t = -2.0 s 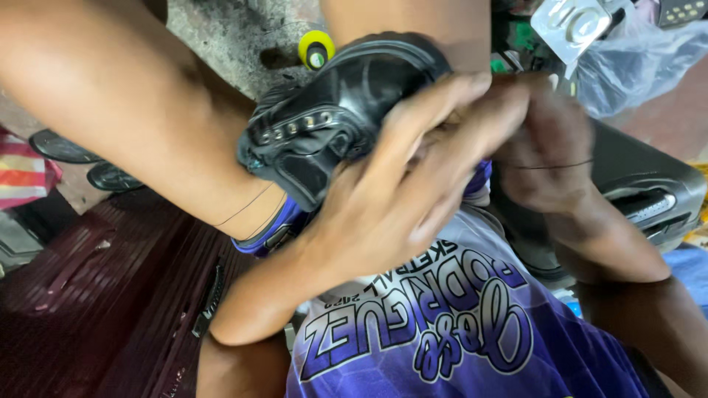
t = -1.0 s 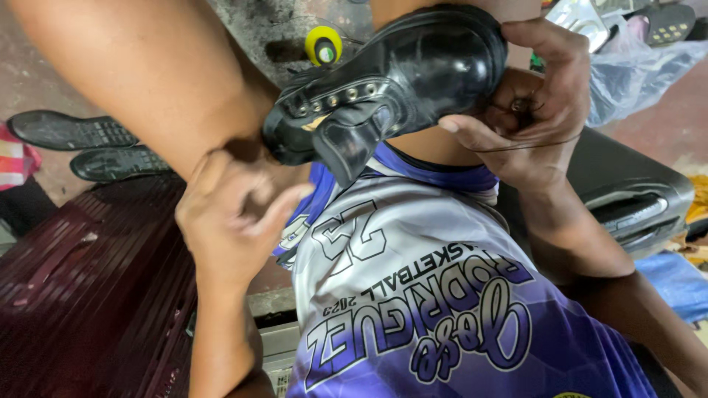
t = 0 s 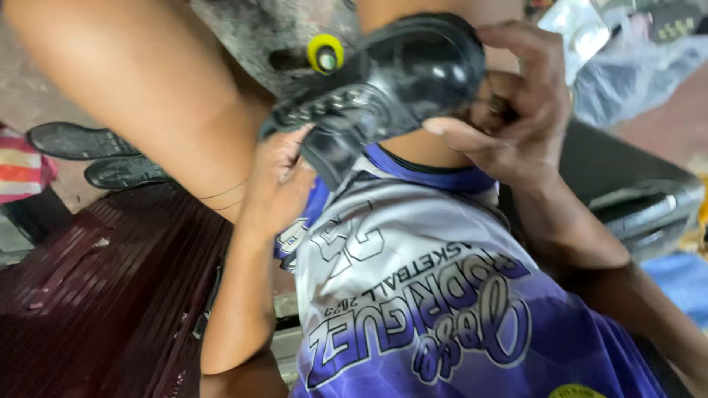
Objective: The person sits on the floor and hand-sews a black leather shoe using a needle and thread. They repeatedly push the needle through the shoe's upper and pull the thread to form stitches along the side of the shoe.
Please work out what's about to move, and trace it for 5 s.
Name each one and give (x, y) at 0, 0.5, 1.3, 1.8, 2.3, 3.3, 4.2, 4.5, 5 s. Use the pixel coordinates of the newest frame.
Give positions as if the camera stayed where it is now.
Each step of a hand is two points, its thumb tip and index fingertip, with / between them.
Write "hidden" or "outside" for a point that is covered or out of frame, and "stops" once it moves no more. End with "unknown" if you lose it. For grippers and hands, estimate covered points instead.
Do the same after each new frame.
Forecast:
black leather shoe: (374, 94) (360, 102) (369, 103) (354, 93) (412, 87) (373, 96) (374, 90) (381, 85) (398, 91)
brass-handled sewing awl: (498, 106) (543, 97) (665, 70) (611, 58) (563, 47) hidden hidden hidden (463, 113)
black sewing thread: (223, 197) (479, 113) (563, 104) (471, 153) (529, 112) (252, 200) (413, 101) (463, 70) (484, 67)
left hand: (331, 145)/(347, 125) (349, 140)/(347, 115) (345, 151)/(346, 128) (310, 156)/(304, 167) (438, 128)/(421, 6) (191, 163)/(189, 161) (418, 126)/outside (417, 133)/outside (424, 126)/outside
right hand: (434, 120)/(497, 37) (474, 169)/(500, 78) (608, 99)/(573, 108) (421, 65)/(444, 85) (504, 43)/(501, 82) (509, 13)/(508, 66) unknown

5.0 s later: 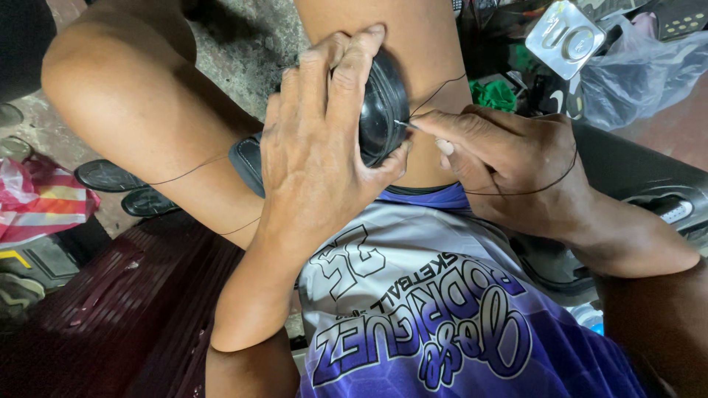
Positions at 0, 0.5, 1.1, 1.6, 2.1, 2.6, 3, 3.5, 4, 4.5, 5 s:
black leather shoe: (371, 116) (378, 113) (394, 118) (395, 108) (391, 108) (379, 95) (398, 106) (406, 101) (388, 111) (338, 136) (342, 134)
brass-handled sewing awl: (426, 133) (422, 129) (440, 130) (440, 123) (440, 120) (506, 100) (567, 82) (552, 82) (549, 93) (464, 136) hidden
black sewing thread: (440, 91) (448, 96) (470, 104) (590, 158) (573, 121) (560, 154) (266, 210) (219, 221) (296, 196) (468, 109) (525, 60)
left hand: (396, 146)/(370, 24) (398, 156)/(374, 40) (406, 159)/(400, 45) (404, 150)/(394, 43) (401, 148)/(390, 43) (395, 133)/(366, 14) (252, 220)/(239, 210) (294, 210)/(271, 195) (273, 207)/(283, 196) (344, 178)/(355, 142) (353, 171)/(365, 134)
right hand: (449, 146)/(424, 117) (467, 139)/(428, 107) (497, 145)/(457, 120) (492, 138)/(458, 119) (474, 135)/(454, 121) (450, 116)/(456, 105) (514, 94)/(509, 79) (539, 88)/(540, 80) (520, 105)/(523, 92) (485, 152)/(466, 125) (460, 132)/(464, 130)

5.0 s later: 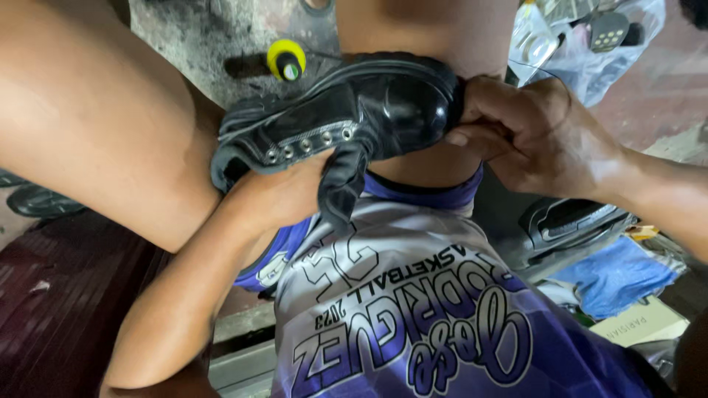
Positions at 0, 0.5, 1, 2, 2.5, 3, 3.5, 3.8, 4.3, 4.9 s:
black leather shoe: (337, 124) (343, 131) (355, 122) (374, 127) (363, 125) (365, 125) (362, 125) (355, 125) (360, 129) (385, 125)
brass-handled sewing awl: hidden hidden hidden hidden (521, 149) (605, 144) hidden hidden hidden (601, 125)
black sewing thread: (537, 69) (545, 193) (513, 195) (466, 128) (519, 108) (341, 251) (500, 135) (279, 239) (484, 185) (520, 132)
left hand: (350, 164)/(363, 126) (342, 166)/(351, 126) (343, 167)/(347, 128) (301, 220)/(301, 194) (517, 149)/(533, 138) (489, 164)/(546, 101) (495, 192)/(540, 103) (504, 207)/(578, 104) (521, 222)/(573, 105) (320, 222)/(264, 186)
right hand: (466, 132)/(468, 130) (464, 146)/(471, 137) (474, 134)/(497, 128) (541, 134)/(592, 125) (503, 184)/(558, 148) (553, 163)/(557, 159) (555, 110)/(588, 92) (608, 101)/(632, 83) (606, 94)/(620, 74) (629, 135)/(601, 96)

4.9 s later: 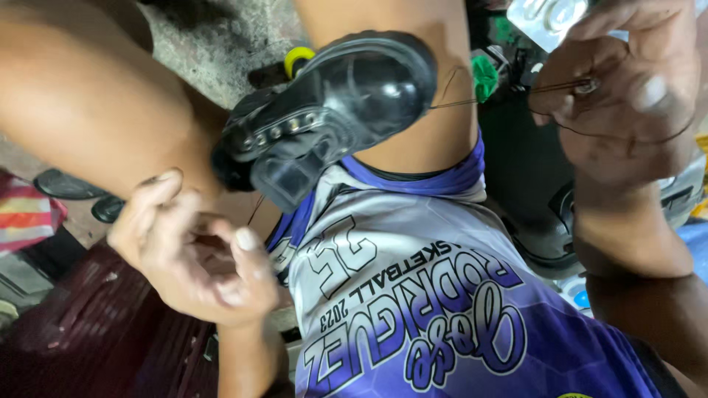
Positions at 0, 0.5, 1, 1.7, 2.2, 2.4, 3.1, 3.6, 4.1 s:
black leather shoe: (326, 111) (297, 134) (294, 131) (303, 114) (300, 118) (309, 113) (322, 112) stops
brass-handled sewing awl: (582, 85) (457, 96) (459, 102) (458, 101) (448, 100) (455, 107) (473, 113) (503, 124) hidden
black sewing thread: (465, 102) (462, 100) (455, 98) (208, 200) (181, 213) (186, 216) (429, 101) (435, 105) (442, 39)
left hand: (271, 209)/(208, 177) (202, 234)/(204, 233) (215, 224)/(219, 217) (96, 251)/(89, 253) (267, 167)/(279, 146) (301, 154)/(308, 134) (309, 148)/(294, 119) (294, 157)/(289, 139) (316, 147)/(318, 120)
right hand: (609, 91)/(583, 52) (407, 124)/(441, 49) (399, 128)/(443, 49) (395, 120)/(437, 54) (391, 120)/(430, 46) (409, 141)/(442, 46) (462, 123)/(458, 59) (473, 121)/(477, 90) (435, 111)/(442, 108)

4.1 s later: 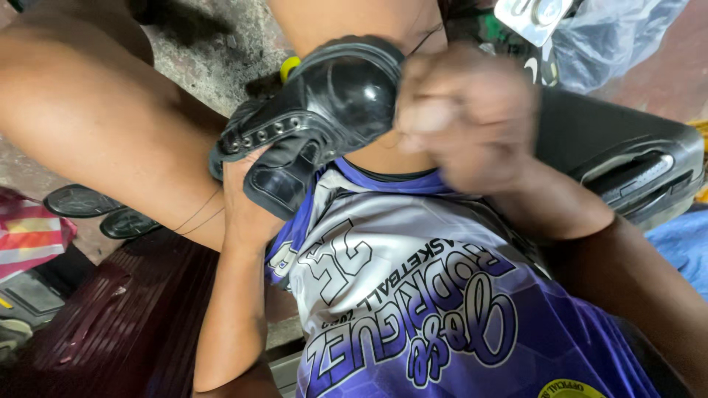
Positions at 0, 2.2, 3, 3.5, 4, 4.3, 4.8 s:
black leather shoe: (310, 119) (364, 90) (319, 96) (355, 82) (372, 81) (373, 80) (375, 69)
brass-handled sewing awl: hidden outside (457, 110) (405, 91) (485, 71) (418, 82) (413, 74)
black sewing thread: (423, 42) (153, 184) (161, 181) stops
left hand: (308, 151)/(308, 125) (400, 116)/(354, 1) (369, 130)/outside (392, 111)/(331, 0) (400, 122)/outside (398, 120)/(367, 1) (391, 109)/outside
right hand: (414, 108)/(423, 106) outside (416, 103)/(396, 82) (458, 106)/(422, 78) (453, 75)/(431, 67) (456, 80)/(431, 69) (472, 75)/(436, 61)

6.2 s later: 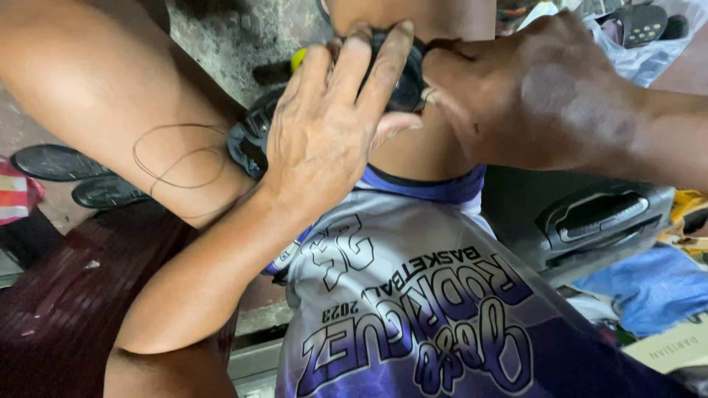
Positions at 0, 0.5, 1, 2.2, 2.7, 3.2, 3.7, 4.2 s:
black leather shoe: (396, 80) (386, 104) (340, 113) (299, 124) (313, 89) (325, 124) (324, 118) (311, 117)
brass-handled sewing awl: (492, 98) (520, 100) (508, 114) (508, 114) (508, 114) (485, 128) (452, 114) (428, 112)
black sewing thread: (186, 166) (186, 166) (139, 140) (242, 209) (189, 223) (303, 172) (424, 128) (416, 123)
left hand: (411, 123)/(398, 21) (426, 146)/(388, 40) (236, 176)/(210, 116) (224, 223)/(224, 221) (299, 151)/(311, 134) (318, 156)/(333, 143) (327, 162)/(329, 146) (311, 167)/(322, 144)
right hand: (443, 91)/(460, 85) (553, 136)/(552, 116) (524, 160)/(559, 99) (285, 182)/(304, 169) (308, 206)/(305, 179) (488, 141)/(489, 128) (476, 121)/(473, 110) (458, 117)/(467, 110)

